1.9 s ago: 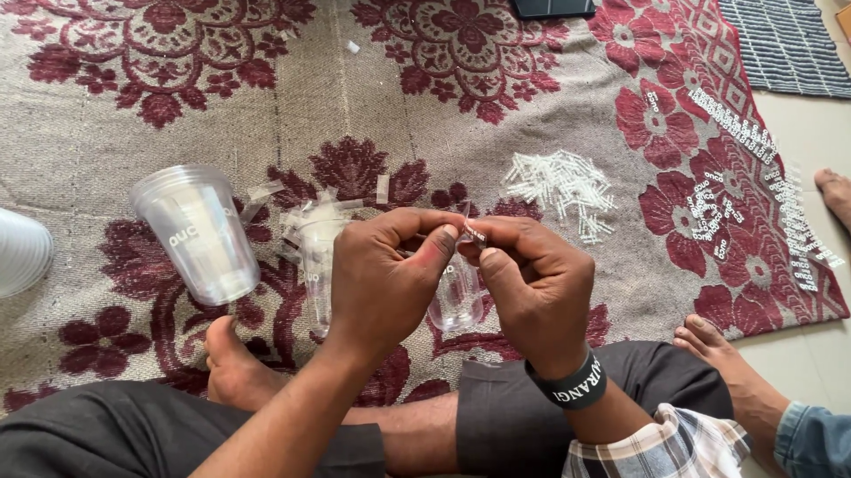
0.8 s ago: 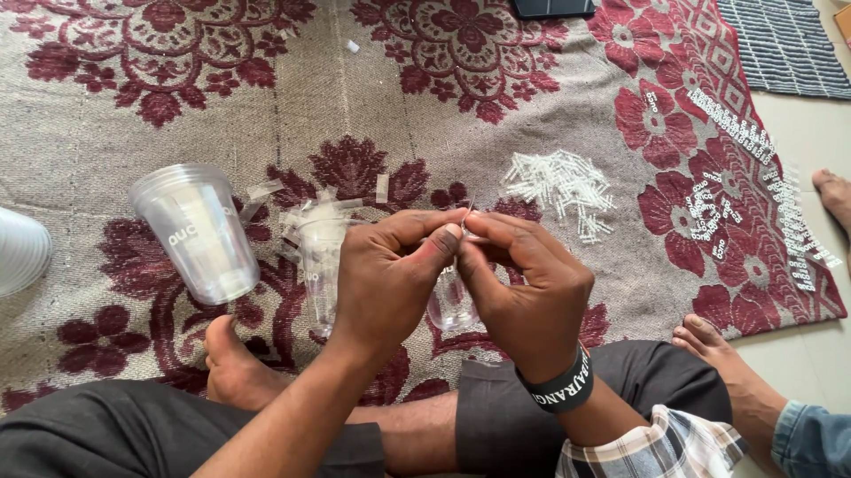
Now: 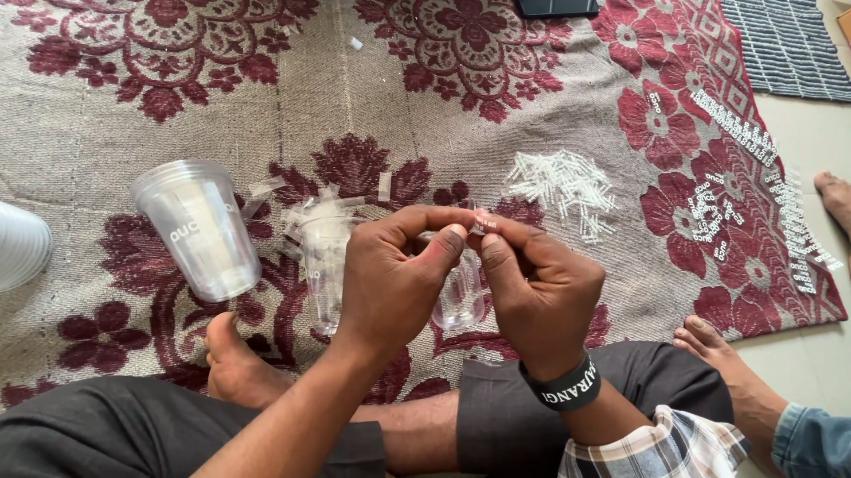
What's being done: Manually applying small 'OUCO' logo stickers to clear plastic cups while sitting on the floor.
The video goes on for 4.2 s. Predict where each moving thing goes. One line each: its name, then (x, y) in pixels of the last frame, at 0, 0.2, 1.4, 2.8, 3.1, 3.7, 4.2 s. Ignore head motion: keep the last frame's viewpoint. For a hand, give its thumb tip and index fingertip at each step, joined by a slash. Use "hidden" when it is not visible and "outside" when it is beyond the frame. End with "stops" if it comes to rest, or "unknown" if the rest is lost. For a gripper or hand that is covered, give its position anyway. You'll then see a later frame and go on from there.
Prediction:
small clear sticker with white text: (484, 226) (484, 225) (487, 223) (471, 233) (467, 234) (479, 227) (494, 219)
left hand: (458, 227)/(475, 219) (458, 226)/(470, 215) (453, 224)/(470, 220) (450, 228)/(462, 221) (453, 231)/(464, 225) (449, 232)/(462, 227) (438, 218)/(453, 209)
right hand: (493, 233)/(490, 211) (491, 234)/(487, 206) (502, 232)/(486, 211) (484, 236)/(476, 218) (479, 240)/(475, 222) (490, 226)/(478, 219) (506, 220)/(496, 208)

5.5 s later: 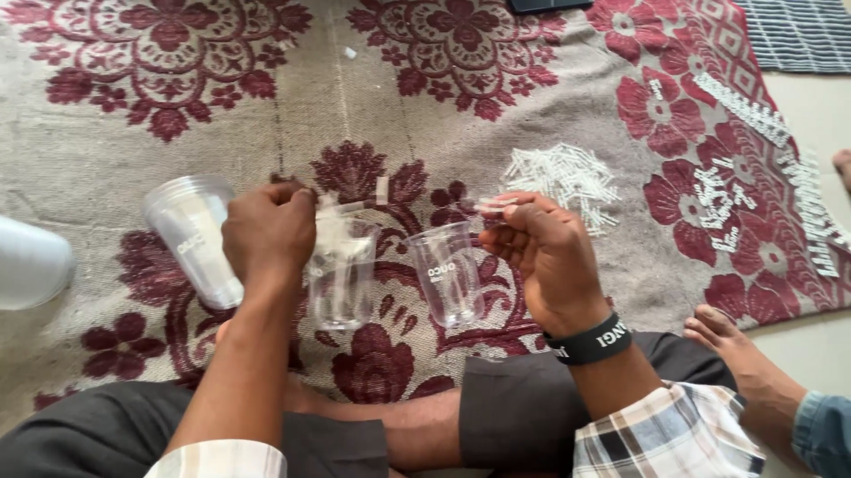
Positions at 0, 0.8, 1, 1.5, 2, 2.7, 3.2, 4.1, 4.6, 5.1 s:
small clear sticker with white text: (489, 208) (475, 219) (465, 219) (436, 196) (448, 211) (457, 220) (456, 222) (488, 191) (468, 196) (472, 200)
left hand: (304, 197)/(306, 193) (447, 204)/(442, 199) (434, 197)/(432, 207) (406, 177)/(415, 189) (413, 189)/(421, 204) (417, 193)/(428, 211) (422, 197)/(431, 212) (400, 176)/(404, 196) (472, 222)/(473, 214) (465, 220)/(467, 216)
right hand: (519, 208)/(502, 202) (498, 218)/(478, 210) (492, 221)/(473, 210) (541, 215)/(485, 178) (525, 256)/(490, 191) (518, 230)/(487, 213) (500, 232)/(477, 225) (522, 210)/(516, 209) (506, 223)/(495, 217) (494, 231)/(484, 229)

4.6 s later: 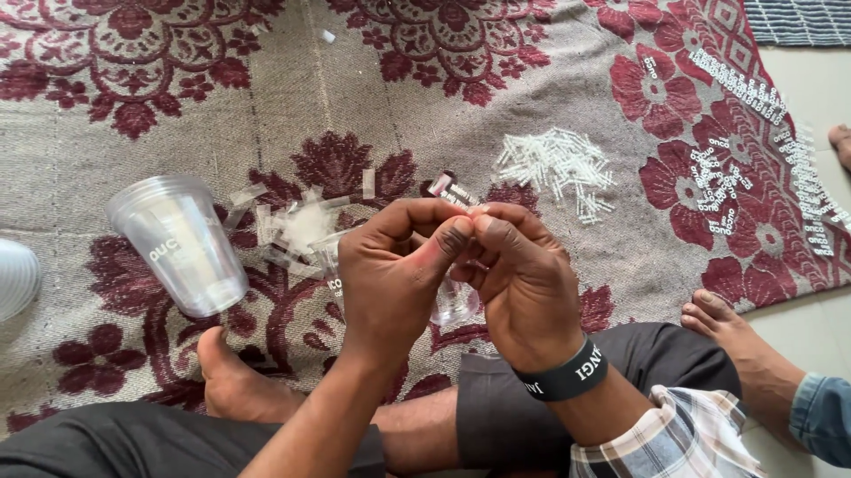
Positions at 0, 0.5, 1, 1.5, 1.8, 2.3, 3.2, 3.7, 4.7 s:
small clear sticker with white text: (455, 193) (460, 197) (462, 237) (473, 253) (546, 202) (473, 234) (449, 264) (450, 262) (442, 266)
clear plastic cup with logo: (332, 272) (332, 272) (332, 272) (332, 272) (332, 272) (332, 272) (338, 265) (301, 268) (301, 268)
left hand: (460, 222)/(460, 213) (452, 220)/(455, 215) (423, 233)/(444, 258) (451, 257)/(460, 275) (402, 240)/(407, 253) (438, 246)/(446, 262) (429, 275)/(425, 280) (430, 270)/(427, 277) (418, 273)/(418, 282)
right hand: (497, 221)/(485, 215) (483, 230)/(473, 227) (529, 222)/(498, 191) (502, 233)/(496, 226) (593, 179)/(584, 187) (507, 217)/(504, 231) (470, 250)/(472, 258) (472, 252)/(475, 258) (466, 257)/(466, 261)

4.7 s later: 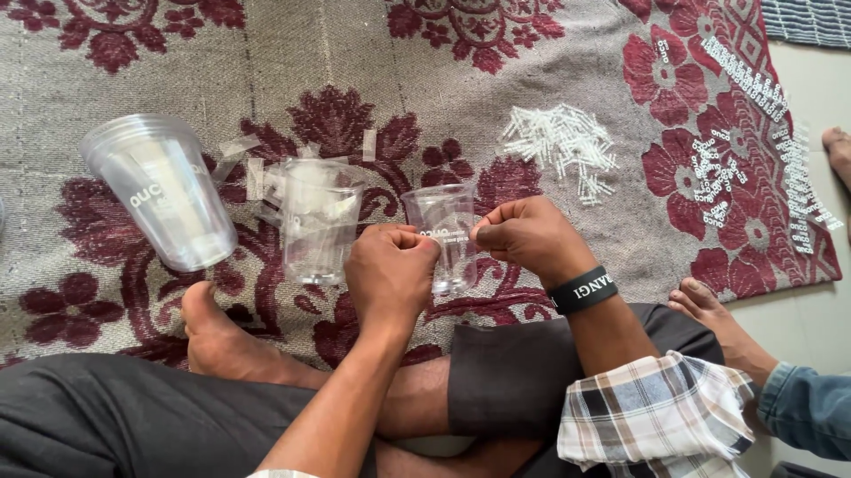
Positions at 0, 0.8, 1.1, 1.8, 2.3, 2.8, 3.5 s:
small clear sticker with white text: (453, 239) (454, 236) (453, 235) (457, 230) (461, 224) (468, 215) (474, 216)
clear plastic cup with logo: (444, 232) (444, 232) (444, 232) (444, 230) (447, 221) (468, 215) (449, 199)
left hand: (429, 244)/(427, 254) (427, 244)/(427, 255) (427, 240)/(425, 254) (441, 240)/(394, 237) (477, 220)/(414, 200) (498, 223)/(452, 179) (473, 262)/(432, 122)
right hand: (478, 232)/(477, 236) (476, 227)/(477, 231) (477, 226)/(477, 228) (480, 222)/(480, 226) (483, 221)/(483, 230) (500, 229)/(507, 235) (521, 218)/(512, 215)

